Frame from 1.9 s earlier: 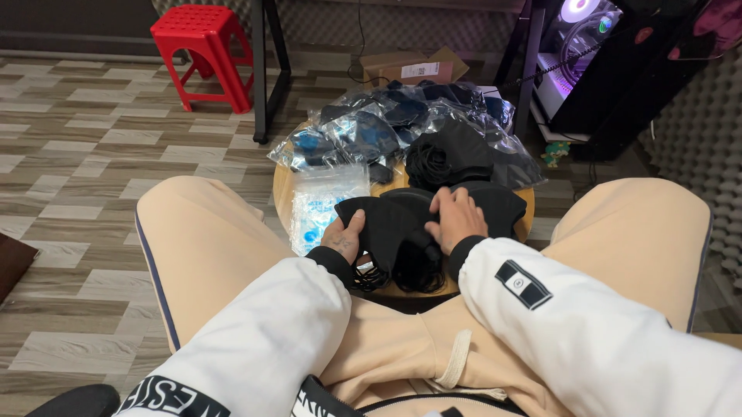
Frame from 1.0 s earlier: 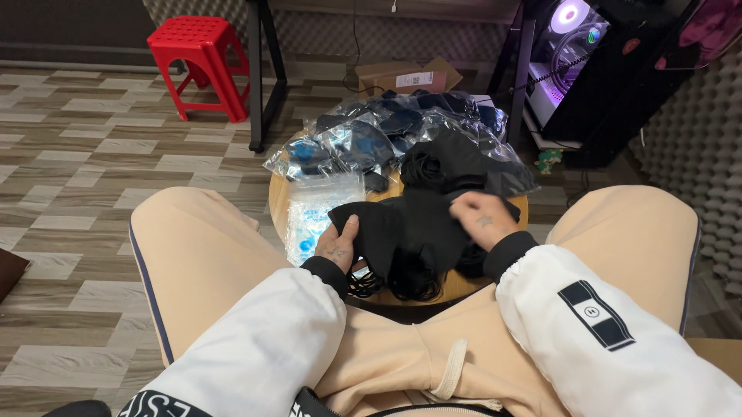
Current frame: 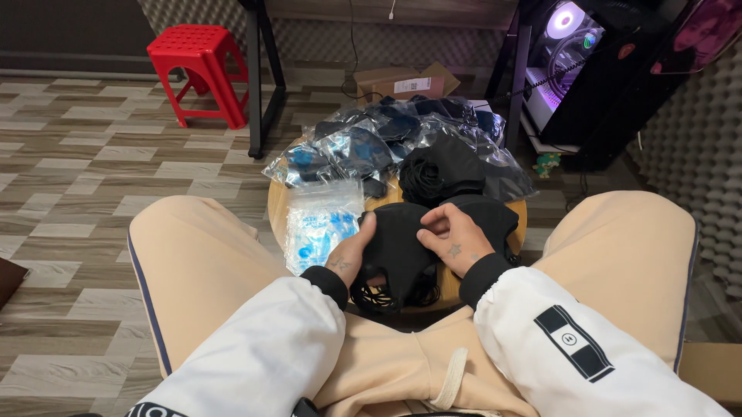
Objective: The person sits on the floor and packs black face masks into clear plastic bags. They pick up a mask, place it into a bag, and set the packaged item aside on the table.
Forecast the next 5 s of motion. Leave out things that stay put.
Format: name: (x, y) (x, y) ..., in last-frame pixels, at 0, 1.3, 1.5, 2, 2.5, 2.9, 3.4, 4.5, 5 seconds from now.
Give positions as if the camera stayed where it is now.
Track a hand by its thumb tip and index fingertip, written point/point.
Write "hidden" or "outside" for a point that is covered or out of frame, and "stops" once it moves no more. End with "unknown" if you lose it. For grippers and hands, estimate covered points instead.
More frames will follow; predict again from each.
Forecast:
stack of black face masks: (397, 243) (405, 247) (407, 237) (453, 223) (452, 225) (452, 224) (451, 225) (452, 227) (451, 219)
clear plastic bag: (322, 222) (322, 222) (322, 222) (322, 222) (322, 222) (335, 229) (336, 228) (336, 230) (346, 224)
left hand: (400, 201)/(389, 228) (395, 230)/(392, 223) (385, 230)/(382, 227) (336, 225)/(324, 223) (313, 232)/(293, 228) (277, 275)/(290, 247) (303, 229)/(290, 233) (351, 218)/(332, 224) (333, 191)/(330, 193)
right hand: (423, 236)/(426, 224) (428, 217)/(424, 228) (426, 207)/(431, 209) (452, 222)/(459, 222) (450, 226)/(455, 224) (446, 229)/(450, 227) (443, 231)/(449, 229) (452, 231)/(456, 227) (439, 226)/(444, 219)

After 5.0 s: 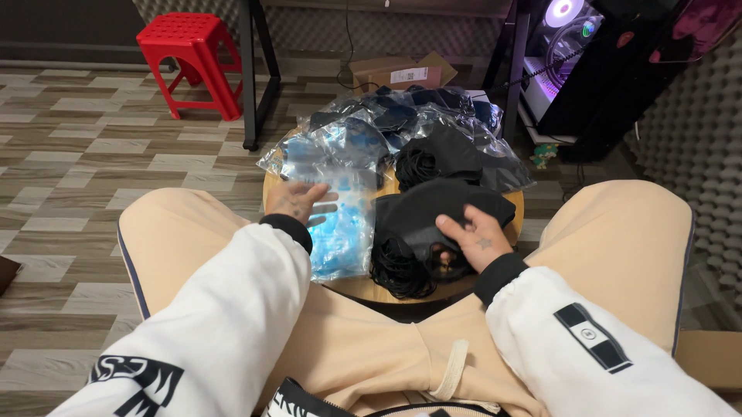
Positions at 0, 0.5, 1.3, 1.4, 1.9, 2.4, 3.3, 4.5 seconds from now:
stack of black face masks: (446, 212) (445, 148) (422, 188) (420, 198) (413, 192) (398, 187) (423, 160) hidden
clear plastic bag: (336, 217) (381, 201) (392, 203) (398, 213) (400, 196) (396, 187) (418, 155) hidden
left hand: (327, 185)/(324, 186) (388, 197)/(369, 196) (402, 193)/(393, 186) (412, 200)/(404, 187) (384, 181)/(365, 160) (385, 180)/(373, 171) (409, 194)/(395, 181) (374, 225)/(373, 227)
right hand: (434, 219)/(439, 212) (456, 151)/(460, 146) (428, 202)/(429, 200) (426, 208)/(430, 209) (431, 202)/(434, 205) (435, 189)/(433, 188) (448, 192)/(446, 197) outside

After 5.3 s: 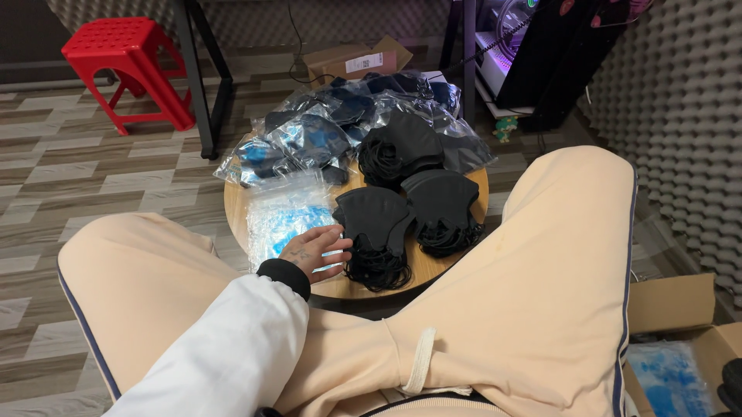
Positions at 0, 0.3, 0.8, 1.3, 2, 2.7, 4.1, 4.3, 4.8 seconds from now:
stack of black face masks: (442, 200) (442, 200) (442, 200) (442, 200) (442, 200) (441, 198) (348, 242) stops
right hand: (695, 221)/(703, 227) (666, 223)/(673, 225) (620, 233)/(624, 228) (647, 161)/(649, 153) (456, 183)/(459, 173) (469, 187)/(476, 177) (434, 207)/(427, 204) (446, 193)/(443, 191) (453, 207)/(447, 200)

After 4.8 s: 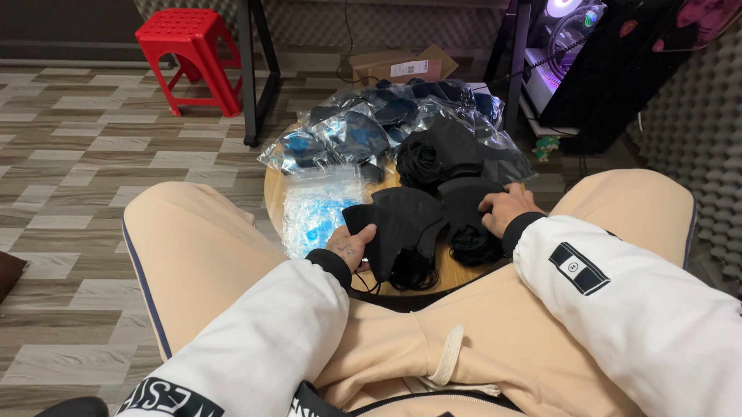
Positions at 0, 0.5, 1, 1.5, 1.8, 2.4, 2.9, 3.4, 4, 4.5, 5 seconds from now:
stack of black face masks: (381, 236) (382, 236) (376, 230) (394, 242) (400, 243) (402, 245) (407, 244) (406, 244) (387, 239) stops
left hand: (380, 224)/(369, 230) (381, 223)/(370, 229) (371, 214)/(365, 223) (385, 217)/(389, 235) (397, 200)/(392, 229) (402, 200)/(393, 232) (379, 206)/(390, 204) (404, 231)/(402, 239) (378, 221)/(366, 228) stops
right hand: (488, 217)/(482, 209) (506, 193)/(509, 180) (502, 188)/(500, 188) (427, 232)/(431, 230) (428, 231)/(432, 231) (421, 232)/(418, 234) (430, 231)/(423, 234) (425, 230)/(420, 232) (481, 211)/(490, 195) (490, 213)/(503, 186) (514, 182)/(508, 174)

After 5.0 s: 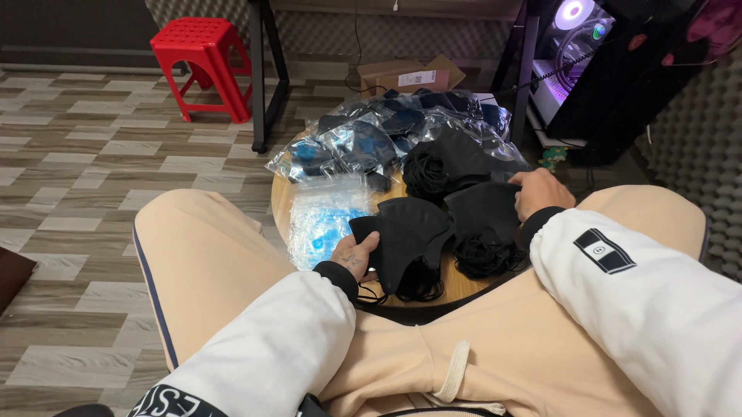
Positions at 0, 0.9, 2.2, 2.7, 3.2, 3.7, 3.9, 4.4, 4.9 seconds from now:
stack of black face masks: (391, 247) (400, 248) (407, 248) (402, 253) (394, 247) (395, 249) (395, 250) (388, 244) (393, 248)
left hand: (382, 230)/(369, 236) (397, 231)/(396, 239) (375, 206)/(391, 205) (392, 232)/(388, 242) (382, 231)/(377, 239) (386, 231)/(382, 239) (385, 231)/(380, 239) (382, 222)/(372, 232) (384, 221)/(384, 229)
right hand: (520, 193)/(514, 185) (431, 231)/(435, 228) (430, 233)/(420, 241) (434, 233)/(430, 238) (487, 225)/(486, 220) (485, 233)/(484, 225) (488, 221)/(498, 218) (518, 190)/(517, 186) (423, 231)/(418, 223)

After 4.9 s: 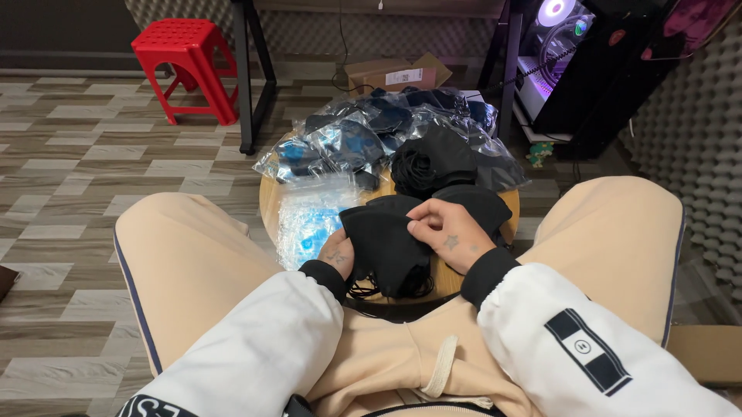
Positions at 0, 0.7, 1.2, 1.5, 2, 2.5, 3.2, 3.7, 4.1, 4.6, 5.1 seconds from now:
left hand: (373, 219)/(374, 226) (388, 206)/(378, 224) (357, 200)/(376, 194) (372, 198)/(392, 204) (364, 218)/(359, 227) (366, 219)/(360, 227) (361, 217)/(359, 226) (373, 220)/(377, 225) (369, 188)/(370, 220) (348, 196)/(366, 189) (367, 193)/(389, 199)
right hand: (411, 228)/(407, 220) (413, 225)/(414, 222) (415, 226)/(408, 229) (415, 221)/(410, 223) (469, 216)/(469, 214) (472, 230)/(469, 221) (490, 195)/(480, 188) (415, 224)/(416, 217) (419, 223)/(423, 221) (417, 223)/(415, 221) (415, 223)/(408, 225)

